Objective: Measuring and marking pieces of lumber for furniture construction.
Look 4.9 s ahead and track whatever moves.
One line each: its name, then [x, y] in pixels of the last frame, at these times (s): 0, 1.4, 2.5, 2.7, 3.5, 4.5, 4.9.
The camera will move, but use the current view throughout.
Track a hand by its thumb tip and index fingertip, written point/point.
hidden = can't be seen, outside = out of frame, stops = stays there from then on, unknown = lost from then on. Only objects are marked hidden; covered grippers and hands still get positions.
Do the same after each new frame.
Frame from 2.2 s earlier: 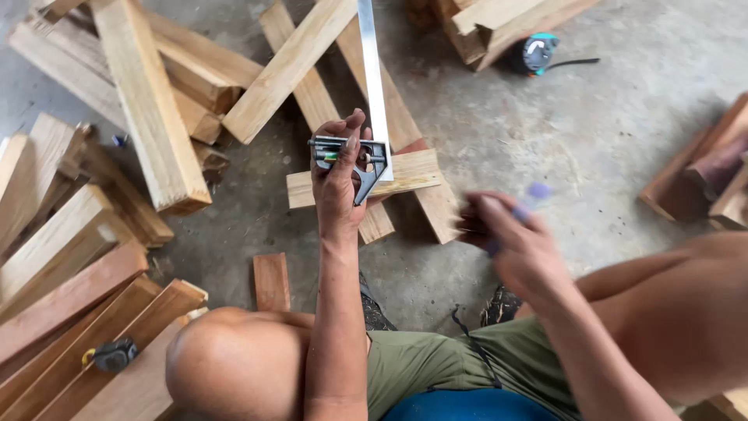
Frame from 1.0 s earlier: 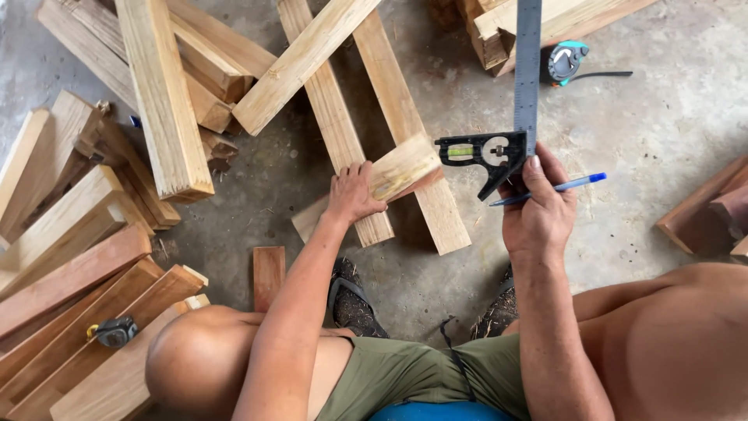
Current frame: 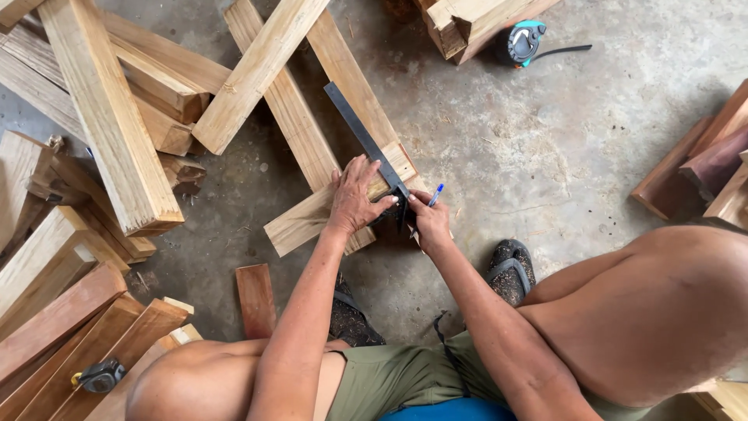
metal combination square: [374, 153] [377, 148] [375, 144] [375, 143] [379, 146] [381, 139] [381, 137]
blue ballpoint pen: [429, 207] [429, 203] [404, 153] [408, 159] [425, 192] [431, 189] [431, 187]
left hand: [392, 202]/[376, 160] [397, 190]/[391, 168] [394, 190]/[391, 167] [394, 191]/[392, 166] [397, 190]/[392, 168] [402, 186]/[396, 165] [403, 184]/[397, 164]
right hand: [410, 195]/[405, 191] [412, 193]/[405, 181] [396, 152]/[391, 143] [398, 161]/[393, 151] [411, 187]/[406, 186] [417, 183]/[413, 178] [416, 184]/[412, 178]

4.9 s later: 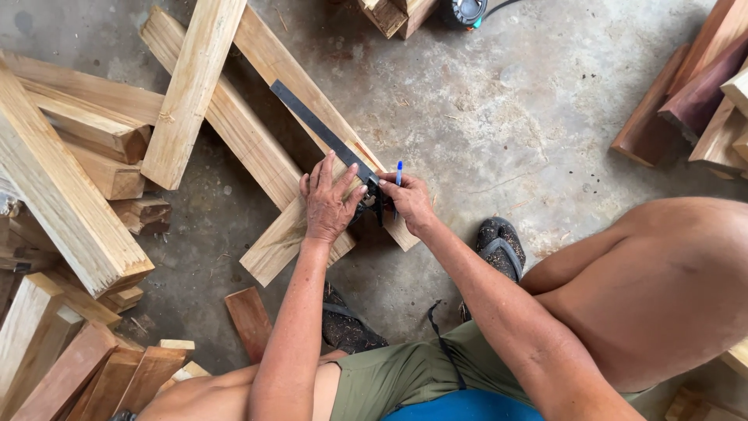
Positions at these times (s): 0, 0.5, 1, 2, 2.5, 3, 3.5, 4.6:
metal combination square: [334, 143] [337, 141] [339, 144] [338, 144] [336, 142] [290, 153] [227, 239] [206, 229]
blue ballpoint pen: [399, 184] [400, 180] [402, 162] [375, 151] [411, 164] [383, 178] [407, 145] [343, 195]
short pale wooden block: [310, 220] [310, 218] [307, 220] [291, 228] [292, 230] [274, 239] stops
left hand: [367, 189]/[357, 169] [368, 187]/[358, 167] [368, 187]/[359, 168] [368, 189]/[360, 166] [369, 184]/[360, 162] [312, 186]/[315, 188] [255, 245]/[254, 247] [187, 254]/[218, 216]
right hand: [382, 183]/[377, 178] [385, 181]/[378, 175] [389, 162]/[385, 168] [369, 157]/[358, 150] [398, 170]/[401, 176] [359, 173]/[357, 179] [384, 137]/[385, 151] [322, 217]/[319, 198]

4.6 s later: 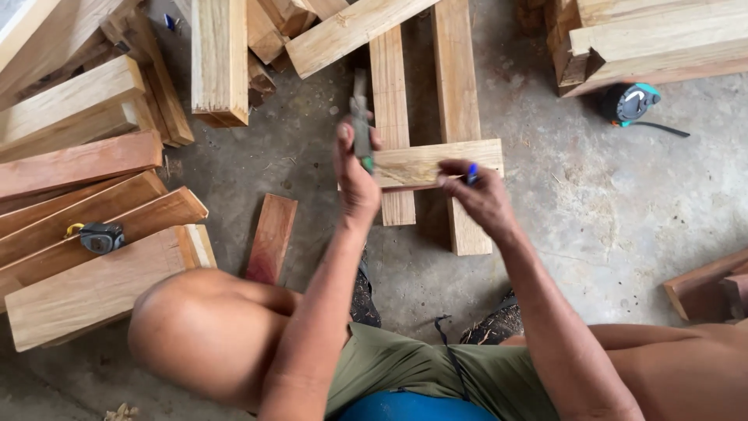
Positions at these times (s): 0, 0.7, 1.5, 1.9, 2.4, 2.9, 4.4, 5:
metal combination square: [361, 123] [417, 158] [398, 142] [398, 140] [398, 139] [398, 138] [402, 112] [401, 135]
blue ballpoint pen: [469, 175] [455, 206] [456, 197] [459, 194] [460, 192] [461, 192] [379, 143] [450, 161]
left hand: [341, 131]/[369, 120] [339, 169]/[348, 167] [437, 188]/[441, 159] [440, 192]/[448, 157] [444, 189]/[447, 155] [444, 190]/[448, 154] [449, 184]/[452, 160] [448, 184]/[451, 154]
right hand: [441, 181]/[441, 165] [451, 218]/[446, 191] [449, 205]/[445, 179] [449, 205]/[447, 178] [451, 203]/[448, 175] [450, 202]/[449, 176] [375, 149]/[378, 144] [445, 163]/[449, 159]

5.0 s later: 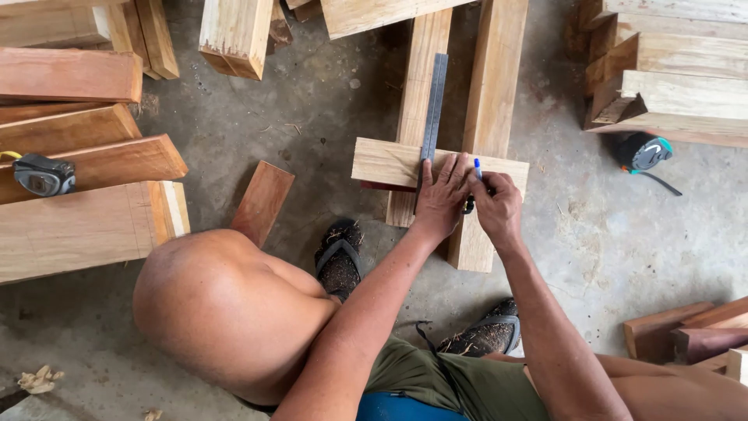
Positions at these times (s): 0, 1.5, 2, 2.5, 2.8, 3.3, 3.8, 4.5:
blue ballpoint pen: [477, 177] [482, 194] [466, 200] [465, 202] [465, 202] [450, 153] [406, 151] [389, 204]
left hand: [463, 198]/[476, 169] [463, 192]/[472, 164] [452, 190]/[462, 163] [451, 192]/[464, 163] [450, 191]/[464, 162] [450, 194]/[459, 172] [453, 193]/[455, 171] [457, 199]/[461, 166]
right hand: [472, 178]/[476, 174] [471, 213]/[477, 193] [459, 216]/[467, 190] [460, 215]/[466, 190] [460, 215]/[467, 190] [444, 145]/[440, 147] [398, 156]/[409, 150] [394, 207]/[396, 200]

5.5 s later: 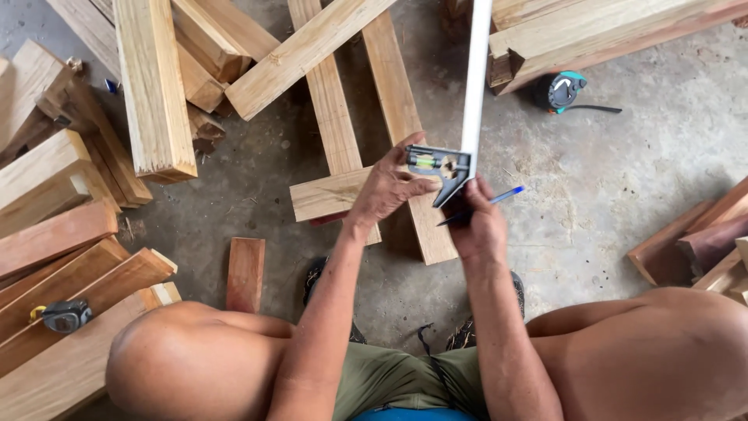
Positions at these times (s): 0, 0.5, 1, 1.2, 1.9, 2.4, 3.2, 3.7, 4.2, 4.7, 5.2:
metal combination square: [470, 129] [495, 121] [479, 129] [438, 153] [373, 160] stops
blue ballpoint pen: [482, 206] [522, 203] [507, 207] [472, 221] [420, 229] [420, 222] stops
short pale wooden block: [359, 192] [384, 164] [375, 186] [374, 191] [375, 186] stops
left hand: [429, 189]/[418, 136] [412, 171]/[389, 112] [349, 207]/[353, 208] [355, 215]/[360, 225] [386, 215]/[383, 182] [389, 207]/[390, 189] stops
right hand: [474, 183]/[470, 169] [507, 177]/[504, 161] [491, 187]/[488, 174] [455, 204]/[451, 194] [400, 219]/[395, 211] [402, 213]/[396, 200] stops

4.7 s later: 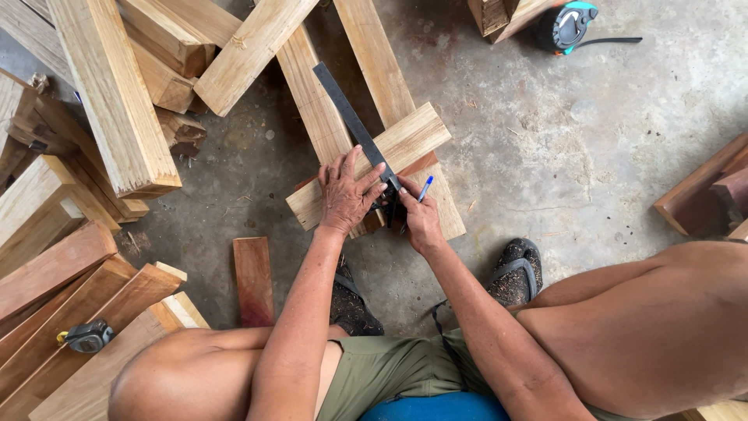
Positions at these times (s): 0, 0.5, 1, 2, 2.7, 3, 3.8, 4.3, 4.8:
metal combination square: [361, 136] [362, 135] [362, 135] [363, 132] [363, 132] [361, 130] [362, 133] [351, 132] [290, 169]
blue ballpoint pen: [422, 193] [423, 192] [440, 181] [409, 186] [406, 158] [393, 150] [412, 129] [401, 174] [342, 202]
left hand: [386, 188]/[384, 168] [387, 187]/[384, 168] [381, 186]/[383, 168] [381, 185]/[384, 169] [381, 182]/[385, 169] [380, 185]/[384, 169] [381, 183]/[385, 167] [375, 165]/[359, 140] [303, 186]/[298, 170]
right hand: [401, 191]/[394, 177] [402, 190]/[395, 175] [434, 164]/[426, 174] [397, 180]/[396, 173] [395, 156]/[394, 148] [381, 148]/[379, 141] [393, 130]/[396, 142] [382, 180]/[380, 176] [346, 212]/[342, 180]

